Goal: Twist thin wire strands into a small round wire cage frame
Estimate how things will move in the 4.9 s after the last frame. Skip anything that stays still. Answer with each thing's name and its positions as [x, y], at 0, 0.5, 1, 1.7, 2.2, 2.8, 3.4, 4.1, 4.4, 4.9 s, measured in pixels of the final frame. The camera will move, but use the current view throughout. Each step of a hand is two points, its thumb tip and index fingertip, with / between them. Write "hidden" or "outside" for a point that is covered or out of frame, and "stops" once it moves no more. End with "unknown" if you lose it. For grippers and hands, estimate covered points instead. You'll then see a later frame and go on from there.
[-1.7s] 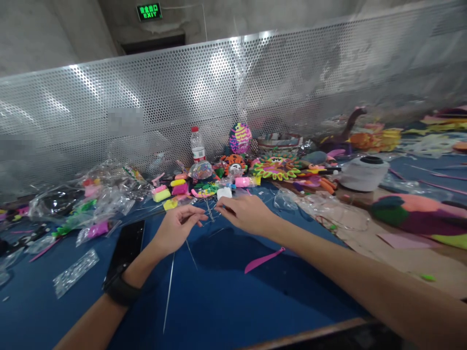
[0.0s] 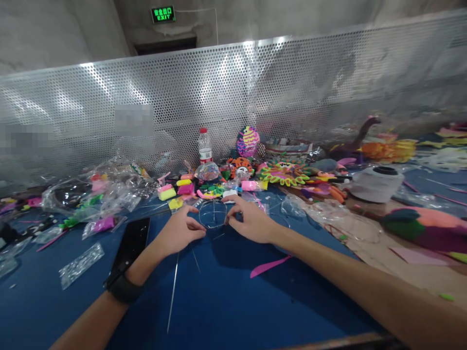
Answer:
left hand: [205, 233]/[200, 214] [206, 235]/[205, 214] [212, 236]/[201, 218] [209, 232]/[211, 229] [207, 229]/[210, 218] [214, 225]/[219, 223] [217, 228]/[219, 227] [214, 226]/[219, 226] stops
right hand: [232, 220]/[219, 203] [238, 219]/[228, 206] [240, 211]/[235, 210] [224, 225]/[216, 220] [221, 221]/[215, 215] [220, 217]/[217, 219] [220, 214]/[218, 221] [224, 211]/[217, 197] [224, 207]/[216, 198] [220, 212]/[213, 208]

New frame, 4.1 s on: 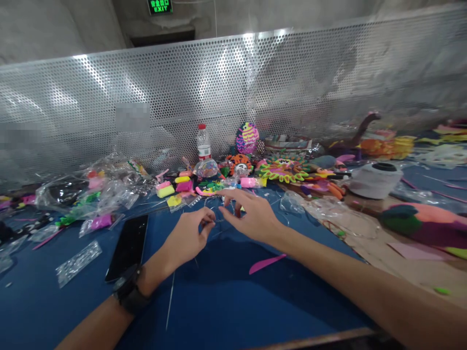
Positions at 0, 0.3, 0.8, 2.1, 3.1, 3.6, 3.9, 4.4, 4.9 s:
right hand: [223, 208]/[216, 194] [223, 204]/[215, 195] [219, 209]/[212, 205] [215, 224]/[215, 221] [220, 214]/[214, 208] [219, 206]/[215, 210] [218, 207]/[216, 210] [217, 208]/[218, 209] [215, 208]/[214, 208]

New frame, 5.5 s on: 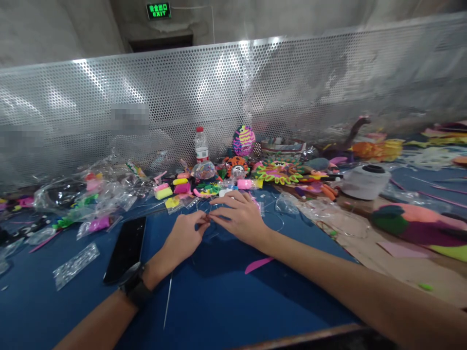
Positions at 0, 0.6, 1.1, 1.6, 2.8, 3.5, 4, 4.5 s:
left hand: [209, 223]/[213, 224] [204, 220]/[209, 219] [205, 215]/[207, 212] [207, 213]/[207, 209] stops
right hand: [211, 214]/[211, 217] [212, 219]/[206, 213] [213, 212]/[211, 207] [209, 215]/[207, 213] [209, 218]/[209, 217] stops

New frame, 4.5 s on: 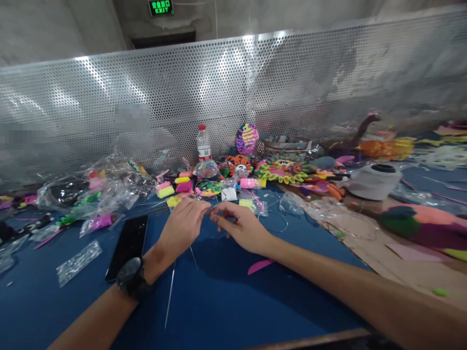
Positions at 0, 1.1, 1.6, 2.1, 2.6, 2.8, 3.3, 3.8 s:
left hand: [206, 210]/[211, 209] [207, 211]/[210, 212] [208, 215]/[212, 209] [207, 217]/[211, 210] [206, 218]/[210, 216] [209, 220]/[209, 219] [205, 203]/[201, 218] [200, 209]/[205, 201]

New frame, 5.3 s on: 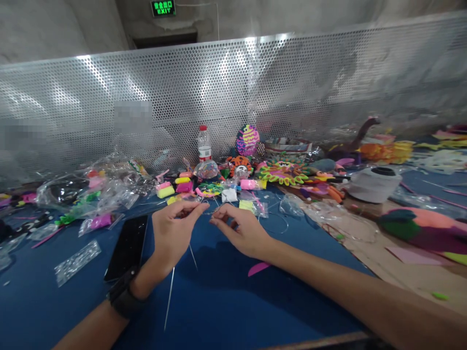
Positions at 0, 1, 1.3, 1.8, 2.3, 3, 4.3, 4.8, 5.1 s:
left hand: [205, 204]/[204, 206] [205, 213]/[215, 203] [206, 213]/[212, 205] [207, 214]/[213, 212] [206, 220]/[211, 219] [208, 219]/[209, 221] [207, 216]/[205, 209] [211, 219]/[214, 207] [210, 218]/[214, 207]
right hand: [213, 220]/[213, 223] [213, 222]/[216, 223] [212, 222]/[215, 225] [213, 221]/[215, 222] [213, 224]/[214, 226] [213, 224]/[217, 226] [214, 219]/[217, 220] [214, 216]/[213, 214] [215, 214]/[210, 212]

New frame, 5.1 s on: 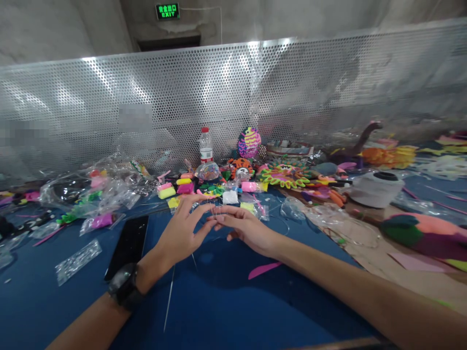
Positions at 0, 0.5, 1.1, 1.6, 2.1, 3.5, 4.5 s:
left hand: [212, 220]/[215, 208] [215, 221]/[215, 212] [204, 210]/[208, 217] [205, 211]/[206, 208] [204, 215]/[214, 208] [204, 214]/[210, 209] [198, 224]/[208, 226]
right hand: [217, 216]/[211, 213] [216, 212]/[214, 219] [211, 228]/[208, 223] [212, 226]/[208, 222] [216, 222]/[211, 218] [214, 222]/[215, 223] [212, 228]/[214, 229]

